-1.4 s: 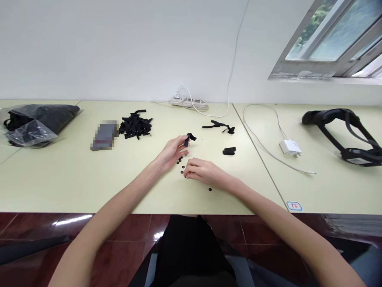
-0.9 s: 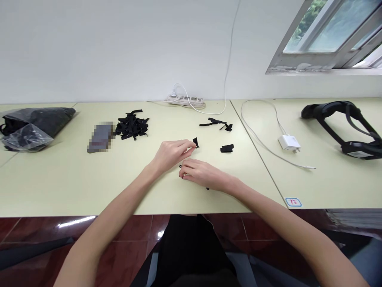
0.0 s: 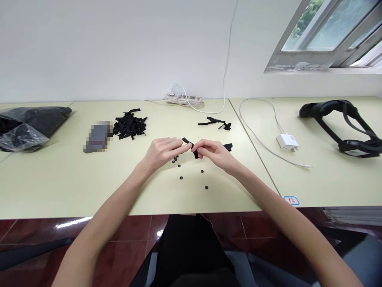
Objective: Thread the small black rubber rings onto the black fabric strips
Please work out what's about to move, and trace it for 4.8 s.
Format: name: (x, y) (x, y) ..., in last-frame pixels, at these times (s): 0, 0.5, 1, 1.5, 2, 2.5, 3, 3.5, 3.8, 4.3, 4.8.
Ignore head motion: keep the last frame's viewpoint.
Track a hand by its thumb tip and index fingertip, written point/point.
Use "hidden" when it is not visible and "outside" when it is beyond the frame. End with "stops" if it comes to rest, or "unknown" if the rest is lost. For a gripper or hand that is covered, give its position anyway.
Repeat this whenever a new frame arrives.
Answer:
black fabric strip: (192, 147) (197, 154) (199, 154) (198, 153) (198, 153) (199, 153) (199, 144) (196, 146) (195, 145) (194, 142) (194, 148)
left hand: (179, 143)/(190, 146) (189, 153)/(195, 158) (187, 152)/(200, 153) (186, 152)/(197, 153) (187, 152)/(199, 155) (188, 153)/(198, 155) (197, 144)/(195, 144) (198, 146)/(194, 150) (198, 144)/(191, 151) (199, 147)/(193, 150) (198, 144)/(194, 149)
right hand: (195, 148)/(193, 151) (200, 147)/(200, 150) (196, 148)/(196, 147) (196, 148)/(198, 154) (198, 150)/(198, 150) (197, 149)/(201, 160) (198, 144)/(201, 149) (197, 147)/(200, 152) (201, 142)/(198, 146) (195, 147)/(198, 145) (195, 150)/(196, 148)

